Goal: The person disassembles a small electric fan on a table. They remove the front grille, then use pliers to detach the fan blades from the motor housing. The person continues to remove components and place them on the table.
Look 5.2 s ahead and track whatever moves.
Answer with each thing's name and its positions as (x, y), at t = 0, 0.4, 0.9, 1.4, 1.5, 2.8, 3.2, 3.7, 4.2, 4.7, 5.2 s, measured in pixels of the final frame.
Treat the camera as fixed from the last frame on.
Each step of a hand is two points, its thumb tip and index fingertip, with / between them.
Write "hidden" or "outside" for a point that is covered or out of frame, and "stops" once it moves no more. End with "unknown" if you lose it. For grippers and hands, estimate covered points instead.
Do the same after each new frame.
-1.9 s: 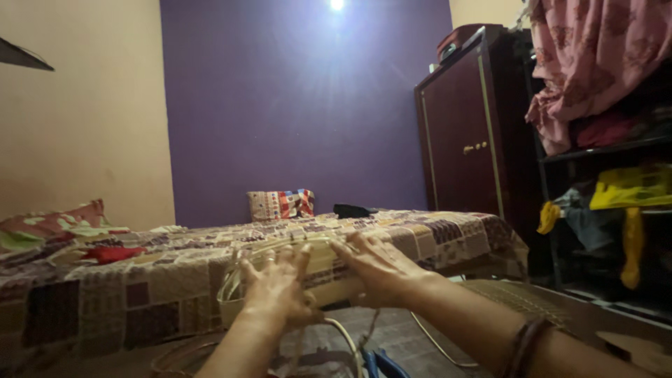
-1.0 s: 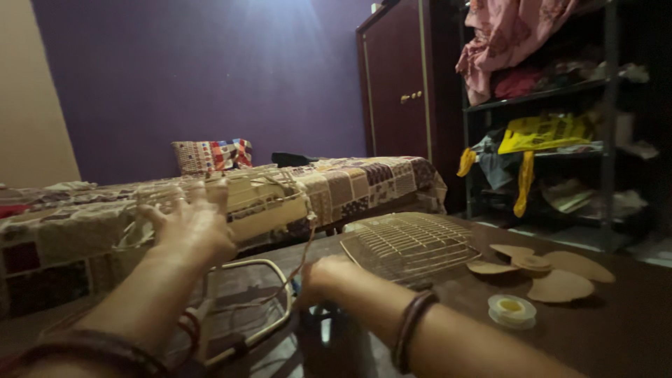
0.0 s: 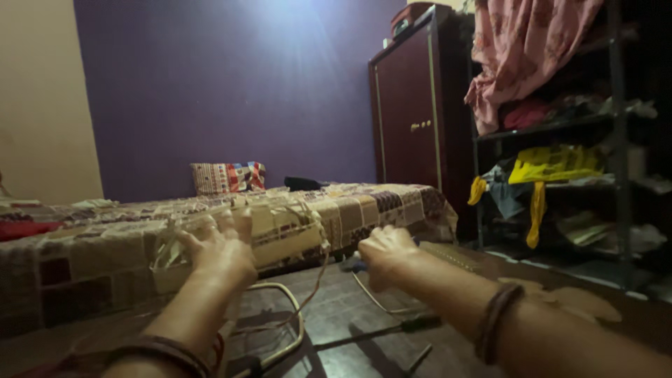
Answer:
blue-handled pliers: (355, 262) (365, 203) (334, 207) (335, 208) (334, 209) (330, 213) (331, 213) (331, 220) (330, 207) (327, 218) (323, 221)
left hand: (235, 270)/(245, 208) (239, 267)/(244, 212) (237, 271)/(247, 208) (237, 272)/(250, 209) (236, 271)/(249, 209) (230, 269)/(258, 210) stops
right hand: (379, 275)/(377, 261) (405, 207)/(390, 194) (368, 213)/(354, 201) (369, 211)/(360, 198) (369, 217)/(359, 198) (367, 192)/(356, 194) (364, 196)/(357, 199) (379, 207)/(353, 194) (375, 182)/(352, 174) (372, 197)/(344, 180) (358, 201)/(351, 173)

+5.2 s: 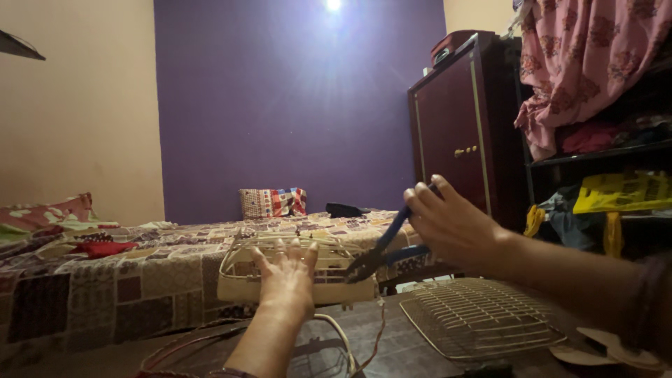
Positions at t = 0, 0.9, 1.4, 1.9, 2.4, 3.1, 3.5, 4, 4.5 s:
blue-handled pliers: (383, 252) (383, 249) (387, 249) (400, 270) (394, 247) (387, 263) (357, 270) (356, 277) (358, 285)
left hand: (286, 296)/(313, 240) (285, 298)/(309, 237) (285, 297)/(309, 236) (288, 300)/(305, 236) (283, 295)/(306, 236) (307, 310)/(303, 236) (332, 341)/(296, 240) (317, 325)/(288, 237) (312, 328)/(288, 238)
right hand: (419, 232)/(411, 203) (425, 237)/(416, 211) (430, 234)/(420, 216) (415, 247)/(425, 243) (437, 229)/(439, 237) (430, 244)/(432, 249) (390, 247)/(407, 238) (391, 248)/(401, 251) (410, 281)/(408, 277)

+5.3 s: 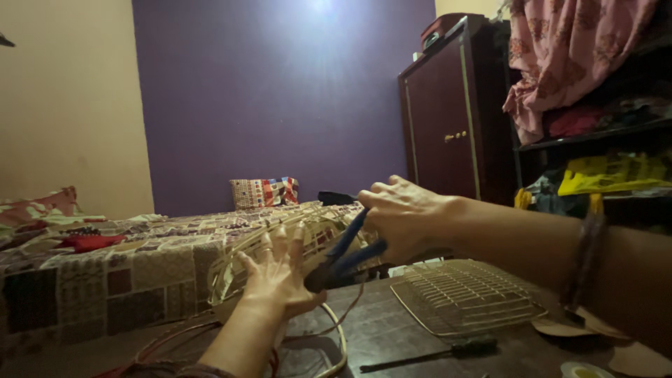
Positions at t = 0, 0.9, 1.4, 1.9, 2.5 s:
blue-handled pliers: (340, 260) (373, 235) (380, 227) (371, 227) (371, 231)
left hand: (328, 304)/(297, 224) (306, 314)/(301, 229) (272, 279)/(303, 240) (278, 284)/(304, 244) (272, 279)/(305, 236)
right hand: (365, 270)/(388, 242) (413, 226)/(414, 221) (431, 207)/(422, 200) (414, 218)/(417, 199) (413, 219)/(422, 207)

